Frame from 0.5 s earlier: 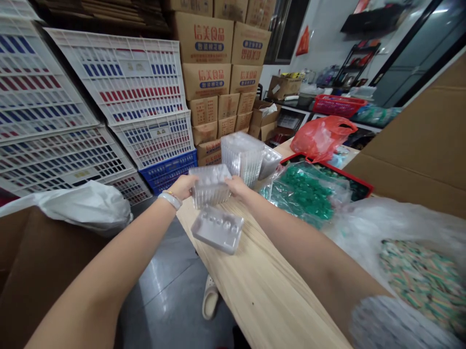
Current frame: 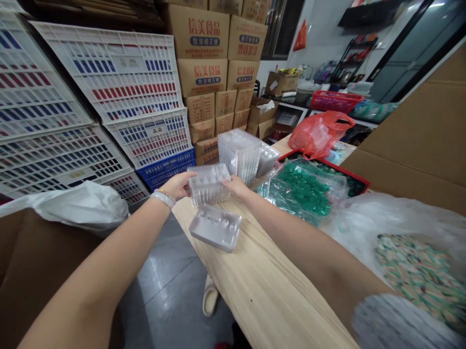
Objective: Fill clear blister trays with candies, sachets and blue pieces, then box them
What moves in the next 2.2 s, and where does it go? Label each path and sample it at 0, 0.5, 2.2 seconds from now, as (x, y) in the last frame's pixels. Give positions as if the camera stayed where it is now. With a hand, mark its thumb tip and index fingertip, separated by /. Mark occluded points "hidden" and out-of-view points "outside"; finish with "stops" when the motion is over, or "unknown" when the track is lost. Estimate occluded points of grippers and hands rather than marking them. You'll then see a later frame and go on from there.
small stack of clear blister trays: (209, 177) (211, 166) hidden
right hand: (221, 181)/(223, 182) (228, 176)/(233, 171) unknown

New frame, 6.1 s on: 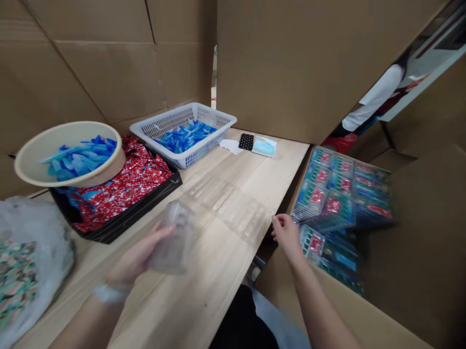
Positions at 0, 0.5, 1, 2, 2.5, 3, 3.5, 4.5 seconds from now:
small stack of clear blister trays: hidden (151, 278) (70, 336) outside outside outside outside outside
clear blister tray: hidden hidden (178, 230) (176, 218) stops
clear blister tray: hidden hidden hidden (185, 272) (171, 251) (187, 248) stops
clear blister tray: hidden hidden hidden hidden hidden hidden outside (222, 266)
right hand: (264, 217)/(268, 220) (165, 253)/(172, 251) (177, 234)/(184, 237) (185, 271)/(192, 275) (149, 303)/(154, 278) (66, 346)/(87, 333) outside/(129, 348) outside

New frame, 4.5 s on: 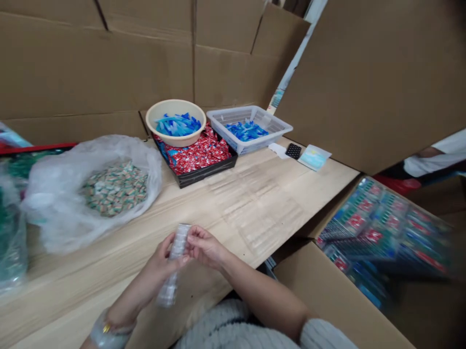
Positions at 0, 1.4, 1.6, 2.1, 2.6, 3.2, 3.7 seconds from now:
small stack of clear blister trays: (174, 264) (146, 273) (147, 283) (148, 297) (88, 307) outside outside
clear blister tray: hidden hidden hidden hidden (194, 255) (167, 264) (167, 264)
left hand: (190, 254)/(184, 233) (170, 260)/(164, 238) (163, 263)/(158, 242) (173, 273)/(170, 252) (130, 269)/(132, 252) (127, 334)/(133, 297) (112, 320)/(121, 287)
right hand: (189, 239)/(191, 237) (160, 245)/(166, 246) (177, 248)/(183, 250) (166, 266)/(172, 263) (209, 244)/(212, 246) (120, 319)/(131, 306) (185, 299)/(193, 298)

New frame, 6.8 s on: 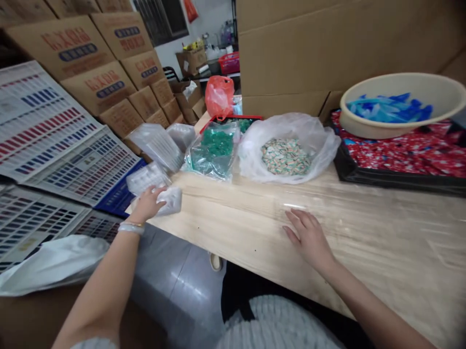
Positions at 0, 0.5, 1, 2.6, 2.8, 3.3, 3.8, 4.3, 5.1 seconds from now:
clear blister tray: (293, 215) (290, 199) stops
white plastic bag of sachets: (287, 148) (287, 148) (287, 148) (284, 144) (284, 146) (284, 144) (293, 131) stops
right hand: (289, 229)/(288, 215) (279, 229)/(276, 219) outside (296, 159)/(294, 160) (299, 139)/(299, 132) unknown

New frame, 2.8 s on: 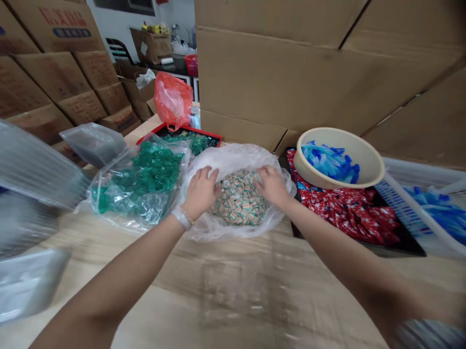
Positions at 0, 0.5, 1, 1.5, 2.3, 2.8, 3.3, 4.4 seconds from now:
white plastic bag of sachets: (237, 191) (237, 183) (248, 166) (250, 168) stops
left hand: (221, 189)/(218, 173) (212, 136)/(216, 132) unknown

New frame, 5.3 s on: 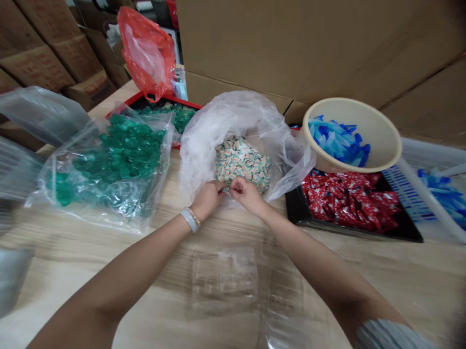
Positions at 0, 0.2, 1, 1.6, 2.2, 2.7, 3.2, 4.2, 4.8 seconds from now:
left hand: (225, 193)/(228, 191) (225, 192)/(228, 189) (227, 193)/(229, 194) (227, 193)/(232, 192) (225, 192)/(230, 189) (225, 202)/(230, 202) (223, 198)/(227, 196) (221, 197)/(224, 197) (219, 200)/(224, 199)
right hand: (231, 193)/(231, 191) (232, 195)/(231, 196) (231, 192)/(229, 193) (232, 194)/(228, 189) (244, 192)/(238, 192) (231, 176)/(226, 178) (235, 182)/(233, 177) (226, 177)/(224, 177) (222, 179)/(225, 181)

